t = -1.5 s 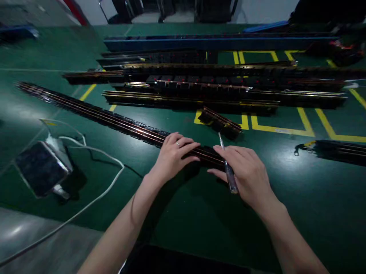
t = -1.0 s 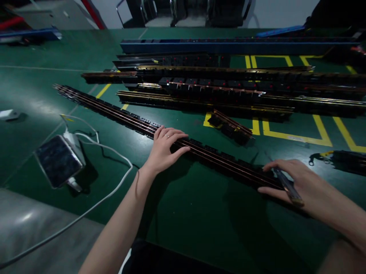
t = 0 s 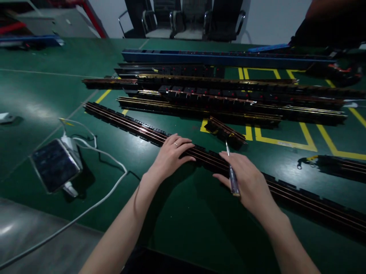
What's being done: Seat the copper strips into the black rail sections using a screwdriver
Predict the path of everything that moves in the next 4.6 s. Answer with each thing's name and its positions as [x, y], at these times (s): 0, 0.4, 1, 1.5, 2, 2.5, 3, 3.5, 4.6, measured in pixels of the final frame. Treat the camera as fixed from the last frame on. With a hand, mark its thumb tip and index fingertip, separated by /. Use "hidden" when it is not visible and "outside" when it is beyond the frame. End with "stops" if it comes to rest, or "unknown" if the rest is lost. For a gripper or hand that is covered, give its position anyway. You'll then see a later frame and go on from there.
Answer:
long black rail with copper strips: [234, 170] [238, 177] [237, 183] [226, 185] [185, 171] [180, 175] [187, 178] [197, 185] [206, 185]
clear-handled screwdriver: [232, 175] [249, 185] [246, 186] [216, 186] [202, 160] [123, 138] [139, 152] [156, 162] [193, 182]
smartphone on a white power bank: [56, 165] [56, 165] [56, 165] [56, 165] [56, 165] [56, 165] [56, 165] [41, 155] [12, 141]
left hand: [194, 156]/[195, 144] [192, 161]/[192, 146] [189, 165]/[190, 150] [174, 161]/[181, 151] [110, 130]/[121, 132] [107, 128]/[117, 132] [114, 128]/[120, 136] [97, 128]/[104, 132] [106, 138]/[105, 128]
right hand: [218, 174]/[221, 154] [234, 183]/[235, 168] [232, 187]/[232, 172] [205, 182]/[204, 167] [181, 154]/[186, 151] [103, 140]/[109, 141] [122, 150]/[128, 152] [138, 159]/[144, 160] [175, 175]/[178, 177]

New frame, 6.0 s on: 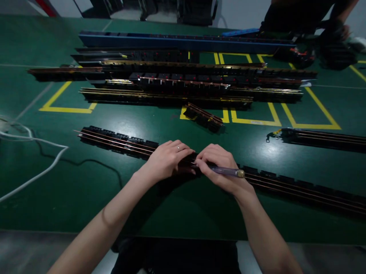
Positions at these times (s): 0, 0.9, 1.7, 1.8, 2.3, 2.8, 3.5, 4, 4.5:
long black rail with copper strips: [229, 172] [201, 155] [199, 150] [198, 149] [200, 146] [196, 146] [177, 137] [169, 136] [155, 131]
clear-handled screwdriver: [223, 170] [227, 167] [226, 167] [226, 167] [234, 163] [236, 163] [238, 163] [244, 161] [239, 163]
left hand: [192, 165]/[195, 152] [176, 152]/[179, 141] [177, 151]/[183, 136] [183, 150]/[186, 138] [176, 147]/[183, 132] [164, 139]/[166, 132] [165, 138]/[171, 127] [171, 140]/[177, 130] [179, 144]/[182, 135]
right hand: [195, 163]/[201, 170] [201, 159]/[206, 161] [202, 158]/[206, 158] [205, 158]/[206, 157] [209, 153]/[212, 156] [211, 152]/[216, 157] [213, 152]/[217, 157] [215, 149]/[221, 155] [214, 150]/[217, 154]

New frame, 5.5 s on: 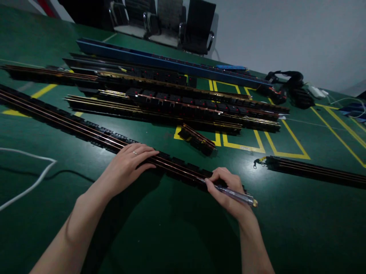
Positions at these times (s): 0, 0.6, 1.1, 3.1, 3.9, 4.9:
long black rail with copper strips: [123, 145] [112, 140] [119, 143] [180, 173] [199, 199] [208, 213]
clear-handled screwdriver: [233, 193] [239, 192] [239, 193] [243, 213] hidden [222, 240]
left hand: [153, 164]/[159, 151] [157, 162]/[158, 152] [163, 165]/[168, 149] [169, 176]/[170, 160] [202, 213]/[201, 190] [108, 145]/[117, 143]
right hand: [207, 179]/[212, 185] [211, 178]/[216, 184] [215, 178]/[220, 184] [223, 204]/[229, 179] unknown

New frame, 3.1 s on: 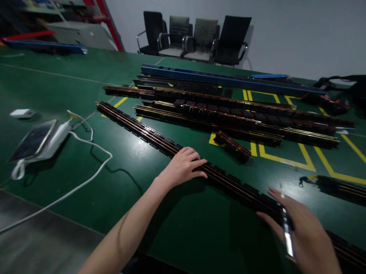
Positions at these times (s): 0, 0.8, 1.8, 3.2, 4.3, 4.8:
long black rail with copper strips: [217, 175] [235, 204] [250, 216] [253, 218] [279, 241] [262, 235]
clear-handled screwdriver: [287, 231] hidden [267, 245] [206, 199] [261, 239] [253, 244]
left hand: [207, 176]/[208, 162] [238, 218]/[236, 196] [162, 143]/[166, 143] [183, 170]/[194, 162] [210, 201]/[221, 181] [191, 180]/[198, 168]

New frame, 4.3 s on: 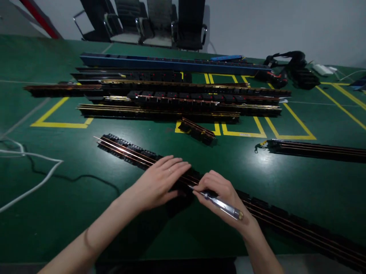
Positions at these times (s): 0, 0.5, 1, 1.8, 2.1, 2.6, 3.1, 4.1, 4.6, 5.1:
long black rail with copper strips: [234, 201] [223, 200] [221, 203] [224, 201] [221, 199] [202, 172] [200, 172] [192, 164] [189, 165] [189, 162]
clear-handled screwdriver: [220, 205] [214, 211] [211, 209] [269, 242] [286, 239] [255, 192] [260, 205] [256, 206] [257, 209] [257, 210]
left hand: [179, 186]/[186, 165] [159, 172]/[164, 159] [184, 196]/[192, 169] [192, 188]/[196, 172] [192, 189]/[196, 173] [184, 171]/[187, 158] [206, 178]/[208, 167] [204, 176]/[205, 161] [220, 179]/[220, 166] [219, 182]/[225, 161]
right hand: [196, 190]/[197, 192] [194, 195]/[195, 198] [189, 192]/[191, 195] [237, 221]/[234, 220] [251, 226]/[247, 227] [231, 189]/[229, 190] [230, 188]/[232, 191] [230, 189]/[234, 188] [232, 189]/[236, 190] [233, 189]/[236, 190]

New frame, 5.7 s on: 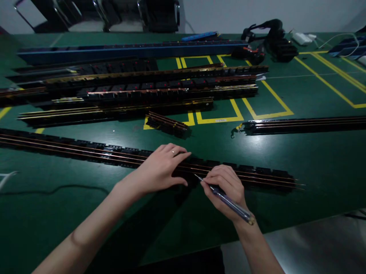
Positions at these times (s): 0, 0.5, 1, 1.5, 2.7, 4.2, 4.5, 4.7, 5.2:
long black rail with copper strips: [140, 158] [130, 158] [120, 154] [112, 153] [103, 150] [105, 146] [59, 90] [73, 72] [121, 75]
clear-handled screwdriver: [228, 201] [229, 202] [240, 198] [235, 195] [253, 199] hidden [220, 87] [230, 66] [212, 57]
left hand: [189, 178]/[193, 154] [183, 172]/[191, 160] [199, 171]/[204, 156] [181, 173]/[185, 150] [195, 171]/[199, 154] [52, 143]/[64, 125] [64, 110]/[49, 87] unknown
right hand: [205, 182]/[207, 184] [208, 182]/[210, 187] [213, 178]/[215, 183] [209, 179]/[212, 179] [226, 176]/[228, 183] unknown

